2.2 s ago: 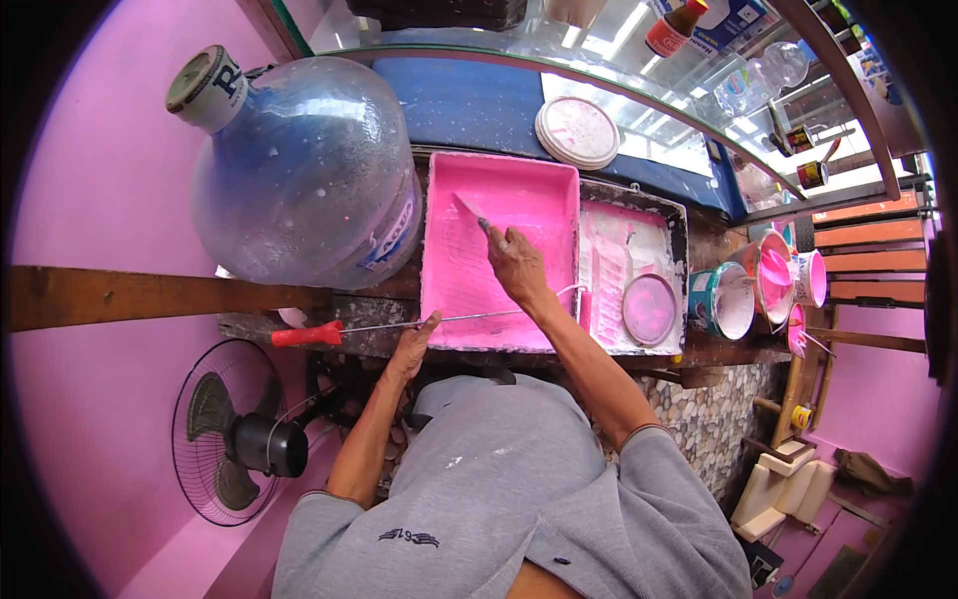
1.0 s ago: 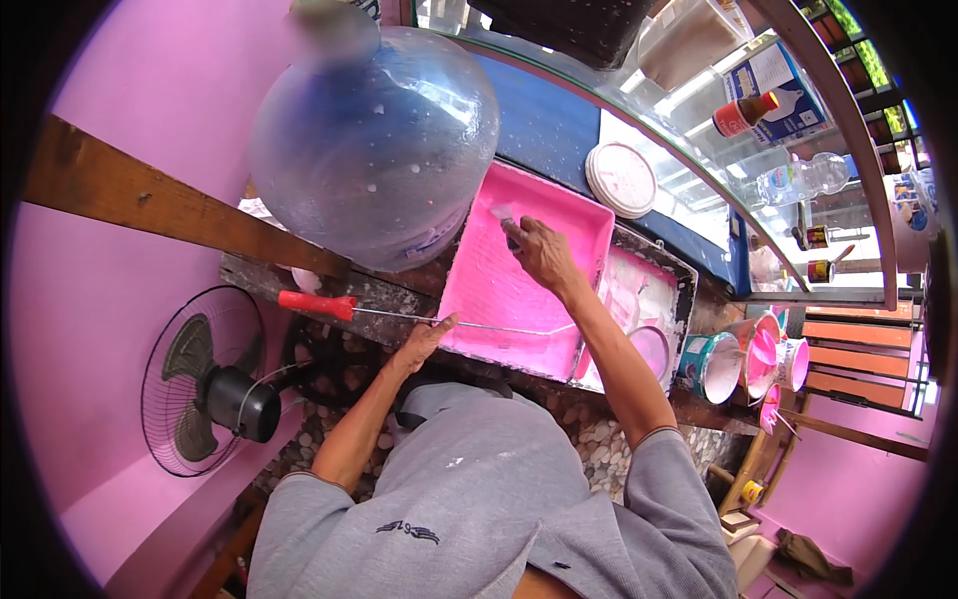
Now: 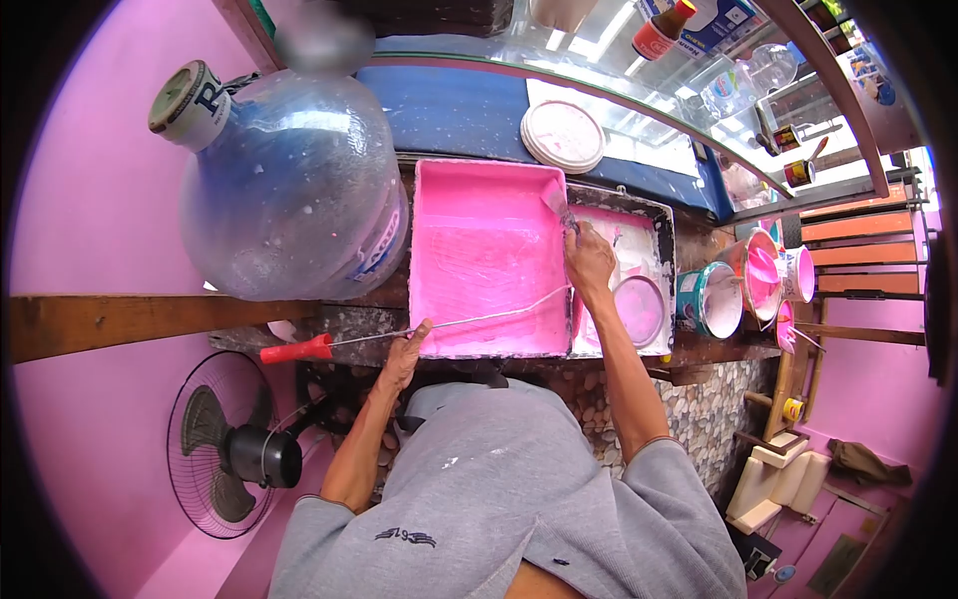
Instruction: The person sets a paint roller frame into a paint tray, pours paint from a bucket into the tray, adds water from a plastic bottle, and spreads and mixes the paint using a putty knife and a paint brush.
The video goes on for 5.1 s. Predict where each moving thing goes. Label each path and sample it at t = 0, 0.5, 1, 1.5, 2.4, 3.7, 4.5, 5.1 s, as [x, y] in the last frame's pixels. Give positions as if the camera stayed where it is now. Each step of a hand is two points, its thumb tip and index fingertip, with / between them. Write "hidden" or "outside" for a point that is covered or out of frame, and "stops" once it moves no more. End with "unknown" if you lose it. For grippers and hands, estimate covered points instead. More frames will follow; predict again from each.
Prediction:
metal putty knife: [566, 216] [549, 226] [554, 218] [527, 226] [480, 221] [465, 206] [474, 214] [505, 214]
right hand: [570, 233]/[577, 230] [565, 235]/[565, 236] [566, 225]/[566, 226] [544, 234]/[543, 234] [500, 235]/[498, 233] [479, 219]/[478, 208] [492, 225]/[479, 211] [524, 227]/[521, 213]

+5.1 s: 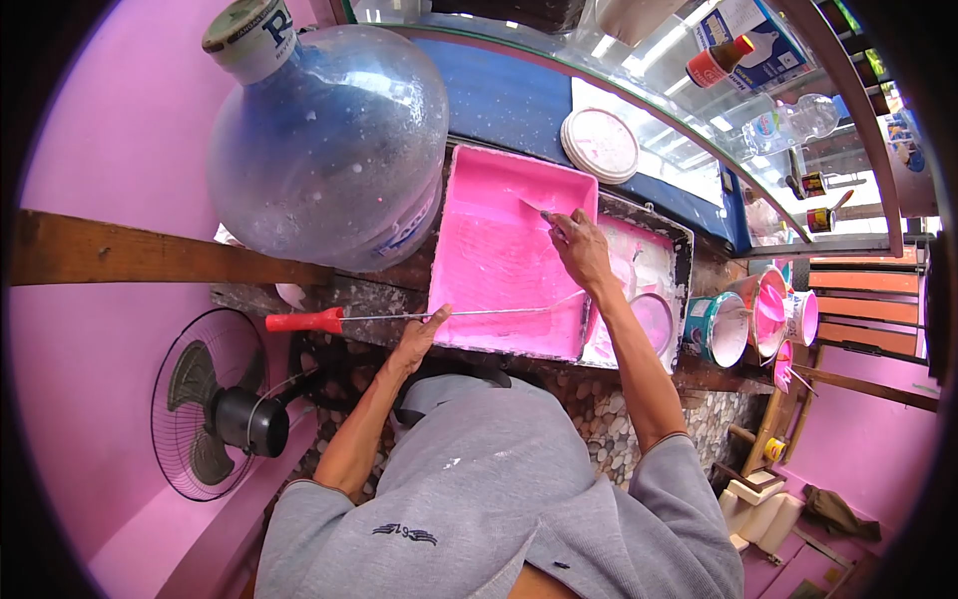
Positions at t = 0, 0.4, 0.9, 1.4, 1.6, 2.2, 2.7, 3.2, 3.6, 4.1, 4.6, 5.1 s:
metal putty knife: [540, 211] [564, 212] [589, 217] [564, 205] [556, 207] [535, 201] [520, 186] [502, 179] [484, 188] [592, 237] [561, 261] [480, 245]
right hand: [557, 227]/[556, 213] [579, 223]/[579, 213] [590, 224]/[591, 215] [572, 214]/[574, 207] [566, 213]/[569, 204] [543, 205]/[545, 197] [522, 196]/[522, 187] [503, 190]/[501, 182] [490, 201]/[486, 188] [596, 249]/[604, 243] [562, 273]/[567, 266] [486, 264]/[490, 256]

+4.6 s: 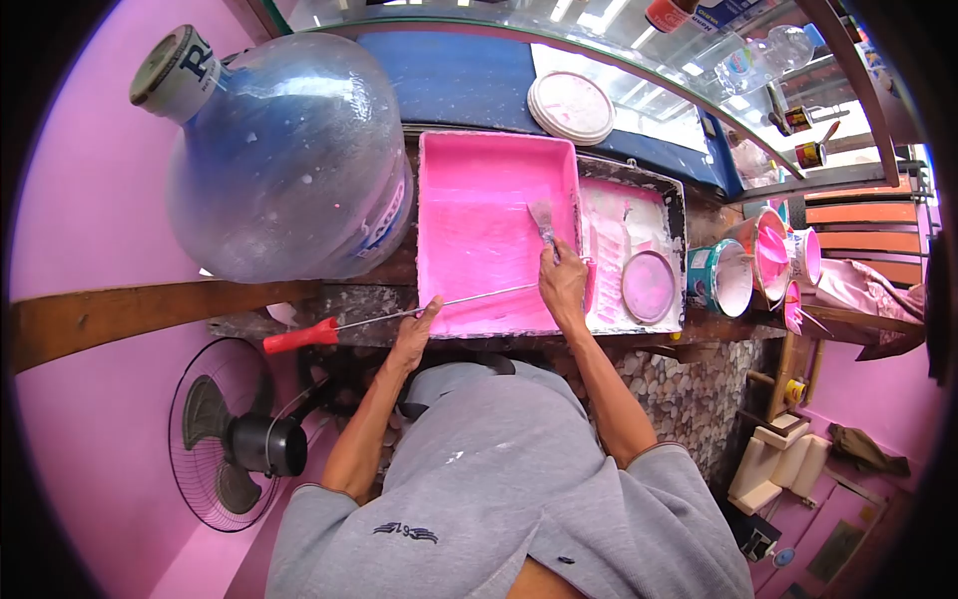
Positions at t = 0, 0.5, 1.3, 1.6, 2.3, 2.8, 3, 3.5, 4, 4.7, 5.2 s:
metal putty knife: [546, 232] [460, 230] [532, 211] [542, 199] [518, 198] [492, 192] [482, 191] [480, 191] [502, 198] [527, 202] [582, 188]
right hand: [549, 245]/[555, 236] [469, 248]/[473, 239] [546, 225]/[545, 222] [551, 221]/[547, 216] [528, 210]/[523, 210] [507, 207]/[501, 206] [502, 205]/[494, 205] [490, 201]/[484, 202] [509, 209]/[504, 208] [540, 216]/[536, 214] [585, 198]/[589, 196]

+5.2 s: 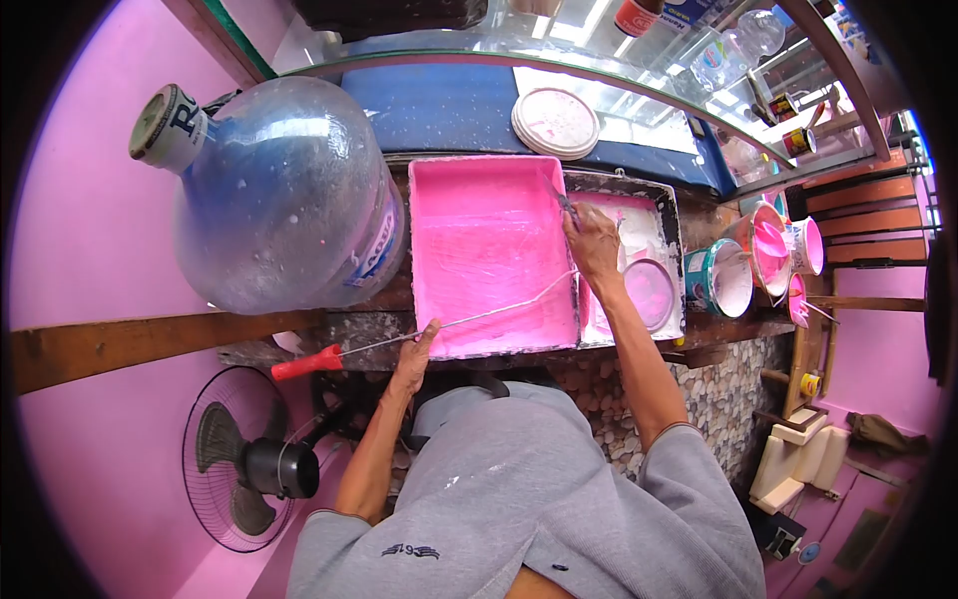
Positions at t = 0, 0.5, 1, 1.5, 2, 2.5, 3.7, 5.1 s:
metal putty knife: [566, 204] [544, 200] [543, 198] [457, 227] [453, 227] [478, 253] [475, 243] [546, 215]
right hand: [570, 213]/[574, 211] [544, 222]/[545, 204] [545, 218]/[543, 197] [471, 244]/[467, 228] [470, 245]/[462, 232] [499, 283]/[491, 264] [492, 267]/[487, 252] [557, 221]/[558, 224]

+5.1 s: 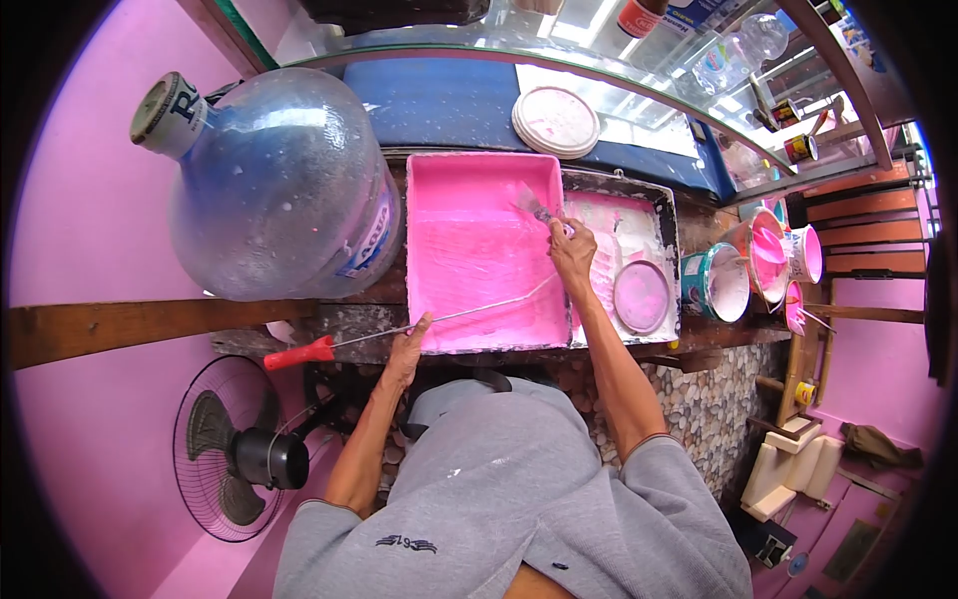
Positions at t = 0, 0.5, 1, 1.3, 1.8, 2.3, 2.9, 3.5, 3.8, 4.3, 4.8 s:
metal putty knife: [542, 213] [479, 204] [462, 204] [462, 204] [531, 227] [543, 241] [582, 244] [618, 246] [609, 254] [631, 264] [577, 341]
right hand: [552, 219]/[554, 222] [497, 207]/[495, 213] [475, 206]/[480, 207] [474, 210]/[480, 213] [539, 252]/[545, 242] [553, 265]/[561, 255] [605, 257]/[600, 262] [644, 258]/[644, 265] [632, 275]/[632, 265] [651, 295]/[655, 279] [600, 369]/[606, 353]

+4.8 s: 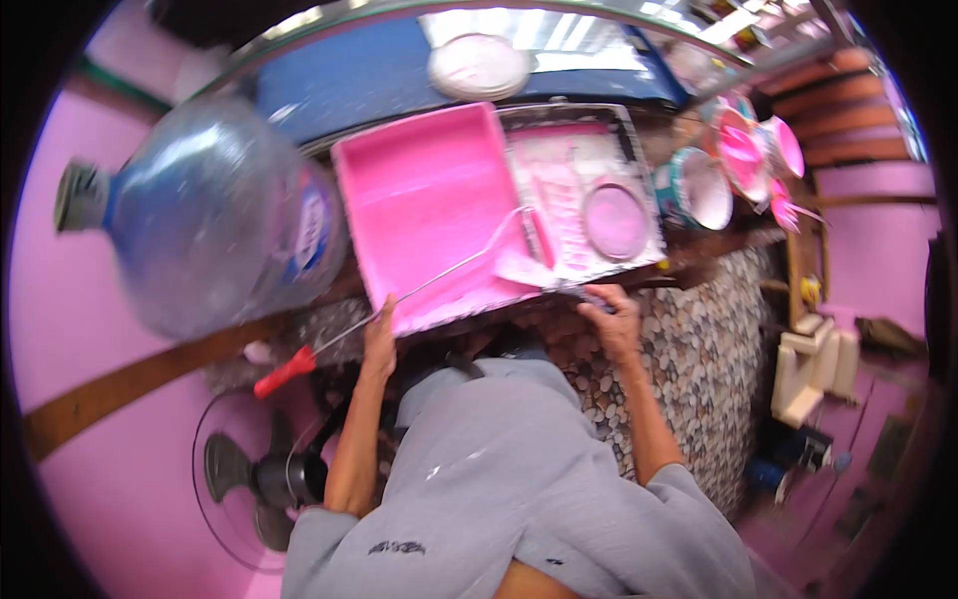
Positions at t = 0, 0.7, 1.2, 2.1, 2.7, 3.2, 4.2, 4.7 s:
metal putty knife: [554, 283] [523, 294] stops
paint brush with pale handle: [698, 175] [698, 175] [698, 175] [698, 175] [698, 180] [694, 181] [732, 197] [734, 199]
left hand: [390, 299]/[397, 296] [383, 317]/[387, 317] [467, 452]/[465, 452] [465, 430]/[462, 431] [563, 440]/[560, 440] [583, 397]/[577, 396] [698, 206]/[673, 187] [695, 206]/[672, 189]
right hand: [584, 308]/[586, 289] [601, 314]/[610, 293] [696, 391]/[694, 390] [738, 317]/[736, 315] [710, 172]/[717, 162] [708, 173]/[712, 164] [766, 204]/[762, 204] [763, 202]/[762, 199]

